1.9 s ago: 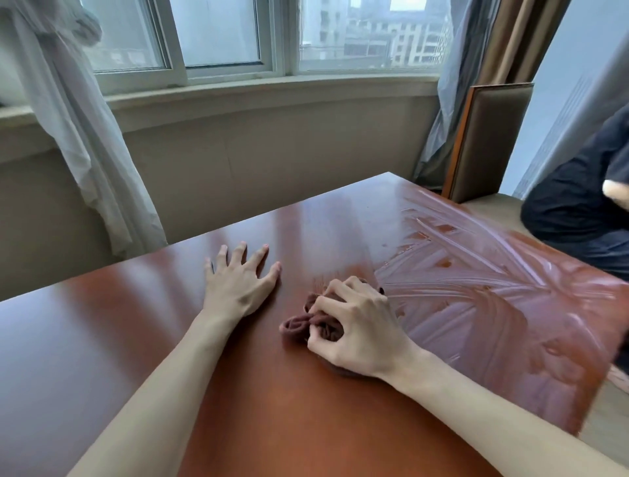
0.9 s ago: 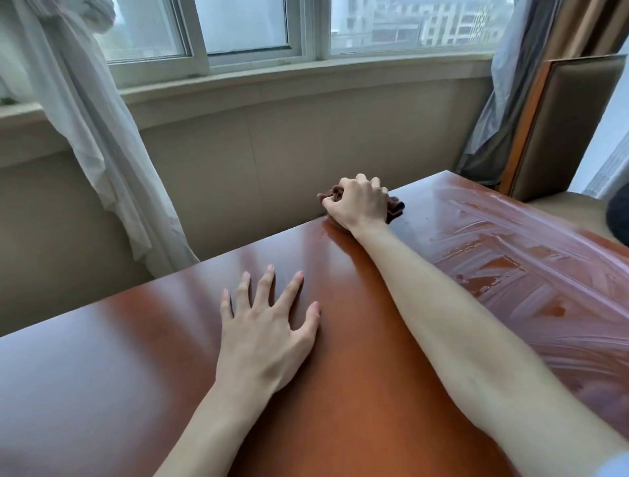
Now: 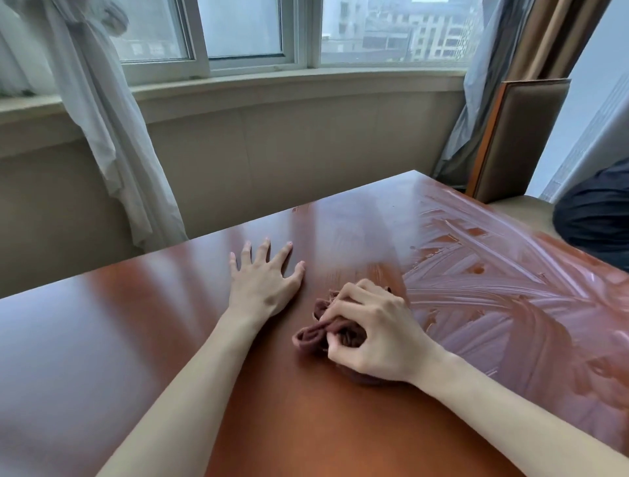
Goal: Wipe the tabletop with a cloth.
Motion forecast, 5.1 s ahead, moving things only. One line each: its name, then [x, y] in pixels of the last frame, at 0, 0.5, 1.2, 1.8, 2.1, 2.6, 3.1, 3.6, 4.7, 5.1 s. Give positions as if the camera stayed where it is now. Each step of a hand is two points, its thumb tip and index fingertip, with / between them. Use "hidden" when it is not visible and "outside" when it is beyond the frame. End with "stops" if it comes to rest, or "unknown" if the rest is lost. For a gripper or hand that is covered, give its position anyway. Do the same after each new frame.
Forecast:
brown cloth: [342, 332] [346, 192] [352, 253] [348, 252] [358, 301] [325, 193] [347, 313] [292, 201] [351, 294] [337, 201]
right hand: [332, 339]/[328, 326] [325, 187]/[332, 186] [331, 250]/[340, 247] [326, 251]/[336, 249] [341, 303]/[344, 295] [300, 190]/[310, 190] [333, 316]/[336, 308] [268, 204]/[277, 203] [333, 295]/[338, 287] [315, 197]/[325, 198]

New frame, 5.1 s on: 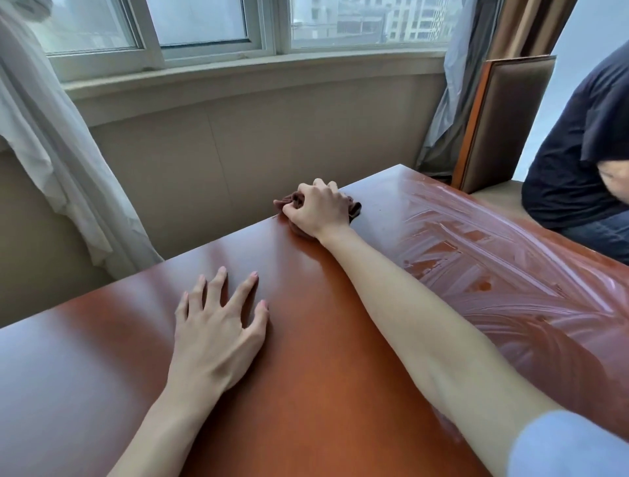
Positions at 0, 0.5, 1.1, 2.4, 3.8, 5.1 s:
brown cloth: [314, 209] [339, 388] [323, 202] [335, 246] [300, 205] [336, 193]
left hand: [261, 304]/[252, 270] [277, 288]/[258, 263] [289, 299]/[274, 264] [290, 300]/[275, 268] [282, 284]/[272, 251] [284, 284]/[275, 254]
right hand: [289, 207]/[301, 205] [318, 394]/[325, 378] [299, 200]/[308, 197] [310, 245]/[323, 243] [273, 206]/[285, 205] [314, 194]/[323, 193]

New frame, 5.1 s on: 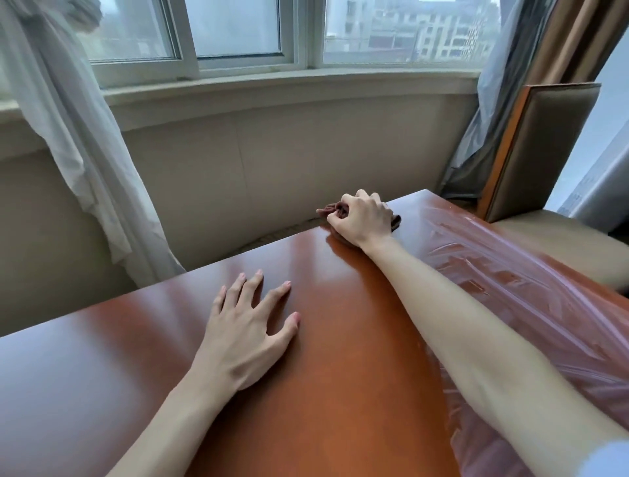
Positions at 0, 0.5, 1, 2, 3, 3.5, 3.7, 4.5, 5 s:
brown cloth: [357, 217] [332, 378] [274, 231] [349, 214] [360, 226] [363, 309] [370, 386] [364, 262] [375, 322]
left hand: [294, 316]/[288, 279] [249, 303]/[244, 276] [233, 308]/[233, 275] [302, 308]/[294, 273] [309, 310]/[297, 275] [309, 311]/[297, 278] [307, 312]/[296, 279] [307, 310]/[296, 276] [308, 316]/[296, 279]
right hand: [333, 217]/[343, 216] [313, 388]/[318, 369] [245, 230]/[259, 231] [327, 209]/[336, 208] [336, 219]/[346, 219] [339, 308]/[352, 303] [346, 390]/[354, 373] [339, 257]/[353, 254] [344, 318]/[357, 310]

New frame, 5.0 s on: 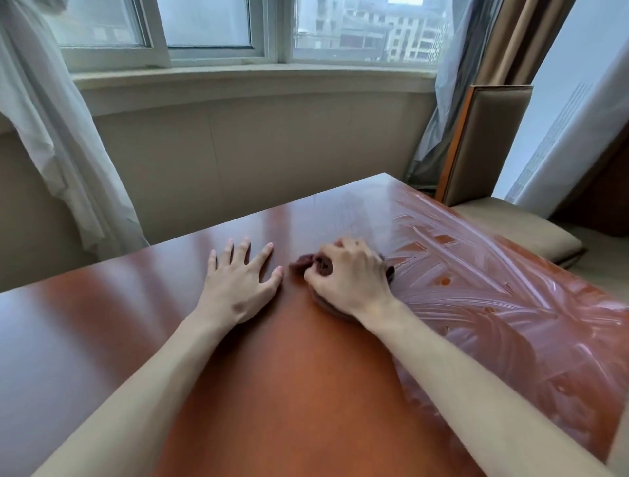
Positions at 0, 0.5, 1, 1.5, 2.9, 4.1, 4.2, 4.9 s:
brown cloth: [336, 272] [313, 195] [236, 224] [236, 257] [336, 328] [346, 329] [343, 280] [339, 256]
left hand: [280, 269]/[269, 244] [279, 264]/[272, 237] [184, 280]/[176, 254] [192, 289]/[186, 261] [294, 266]/[287, 248] [297, 269]/[290, 245] stops
right hand: [310, 269]/[321, 265] [290, 189]/[299, 191] [204, 223]/[216, 221] [220, 259]/[228, 254] [317, 330]/[322, 320] [326, 331]/[332, 320] [324, 279]/[330, 274] [317, 252]/[326, 251]

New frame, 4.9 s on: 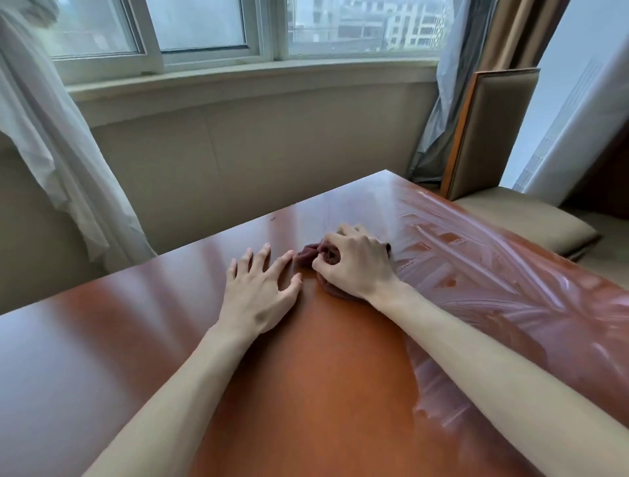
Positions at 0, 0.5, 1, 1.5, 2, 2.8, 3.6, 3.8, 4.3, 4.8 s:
brown cloth: [339, 261] [312, 231] [288, 206] [331, 320] [345, 186] [350, 282] [346, 275] [356, 347] [346, 192] [366, 321]
left hand: [299, 277]/[291, 251] [243, 270]/[237, 245] [241, 269]/[237, 243] [278, 267]/[275, 242] [291, 275]/[290, 245] [293, 281]/[288, 253] [293, 277]/[288, 251] [293, 280]/[288, 254] [290, 272]/[291, 246] [293, 275]/[292, 248]
right hand: [317, 258]/[326, 256] [290, 228]/[303, 228] [270, 205]/[279, 204] [317, 323]/[320, 311] [325, 181]/[334, 184] [327, 277]/[337, 275] [324, 271]/[335, 271] [334, 347]/[339, 335] [325, 186]/[332, 186] [343, 316]/[350, 312]

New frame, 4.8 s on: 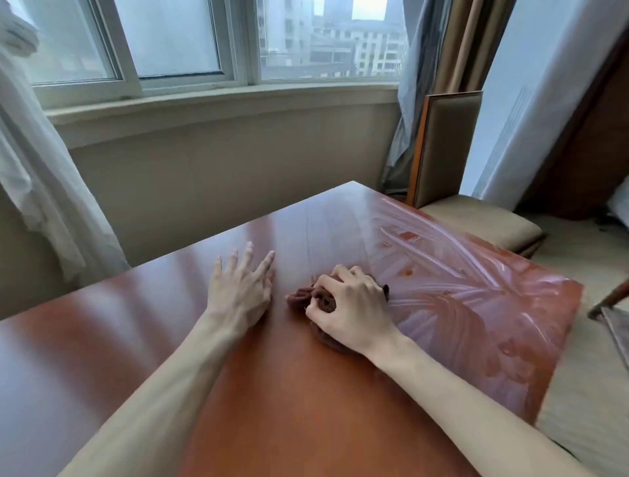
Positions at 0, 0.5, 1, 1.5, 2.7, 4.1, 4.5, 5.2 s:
brown cloth: [334, 305] [347, 332] [338, 418] outside [380, 465] [336, 289] [303, 199] [329, 267]
left hand: [270, 272]/[269, 250] [280, 383]/[284, 336] [281, 380]/[283, 335] outside/[274, 432] outside/[299, 395] [294, 258]/[287, 238] stops
right hand: [314, 302]/[321, 299] [322, 327]/[334, 321] [306, 413]/[320, 400] outside [355, 461]/[361, 438] [323, 288]/[326, 284] [282, 194]/[289, 197] [310, 268]/[317, 263]

